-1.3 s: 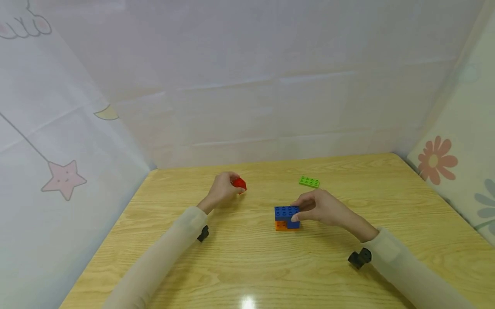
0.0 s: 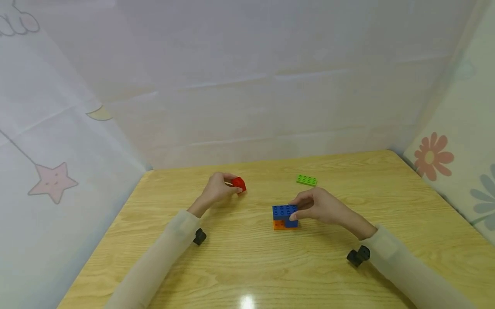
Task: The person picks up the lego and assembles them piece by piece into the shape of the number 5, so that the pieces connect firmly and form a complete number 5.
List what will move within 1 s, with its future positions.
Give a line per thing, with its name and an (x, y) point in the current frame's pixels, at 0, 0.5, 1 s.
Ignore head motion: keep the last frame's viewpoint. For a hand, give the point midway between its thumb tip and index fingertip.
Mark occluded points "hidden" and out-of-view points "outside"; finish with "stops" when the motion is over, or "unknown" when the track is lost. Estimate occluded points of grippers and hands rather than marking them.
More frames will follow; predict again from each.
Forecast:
red lego brick: (239, 184) (246, 186) (255, 187)
left hand: (234, 184) (241, 186) (249, 185)

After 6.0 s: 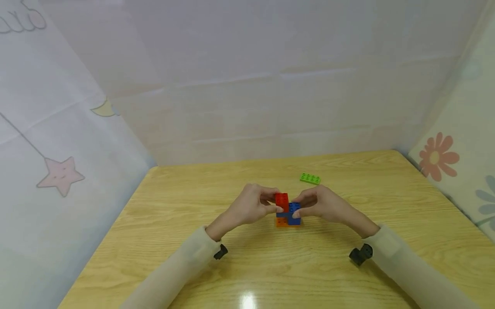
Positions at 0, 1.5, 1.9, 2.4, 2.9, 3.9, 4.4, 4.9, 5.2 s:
right hand: (287, 209) (287, 210) (288, 210) (287, 210) (286, 210) (298, 183) (304, 182) stops

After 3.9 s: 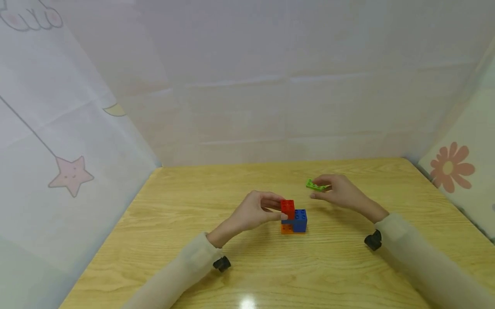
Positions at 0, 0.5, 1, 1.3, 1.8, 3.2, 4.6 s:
flat green lego plate: (316, 185) (316, 185) (316, 185) (316, 184) (317, 184) (318, 176) (304, 195)
right hand: (305, 189) (310, 188) (309, 186) (310, 186) (311, 186) (312, 178) (300, 196)

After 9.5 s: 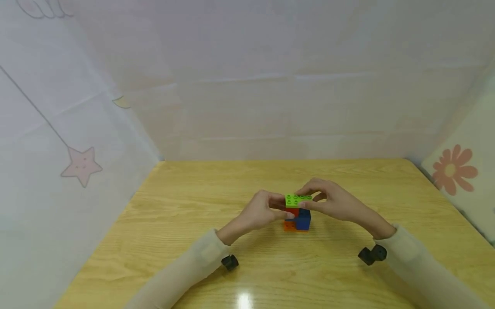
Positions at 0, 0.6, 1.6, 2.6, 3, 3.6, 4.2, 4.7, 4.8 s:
red lego brick: (293, 211) (293, 213) (294, 212) (280, 194) (275, 192) stops
flat green lego plate: (299, 201) (300, 201) (300, 201) (286, 184) (281, 184) stops
blue and orange lego assembly: (298, 221) (299, 221) (299, 222) (289, 213) (284, 212) (283, 210) stops
left hand: (290, 212) (290, 211) (285, 208) (270, 190) (267, 190) stops
right hand: (292, 201) (294, 210) (297, 218) (289, 209) (285, 206) (283, 204) stops

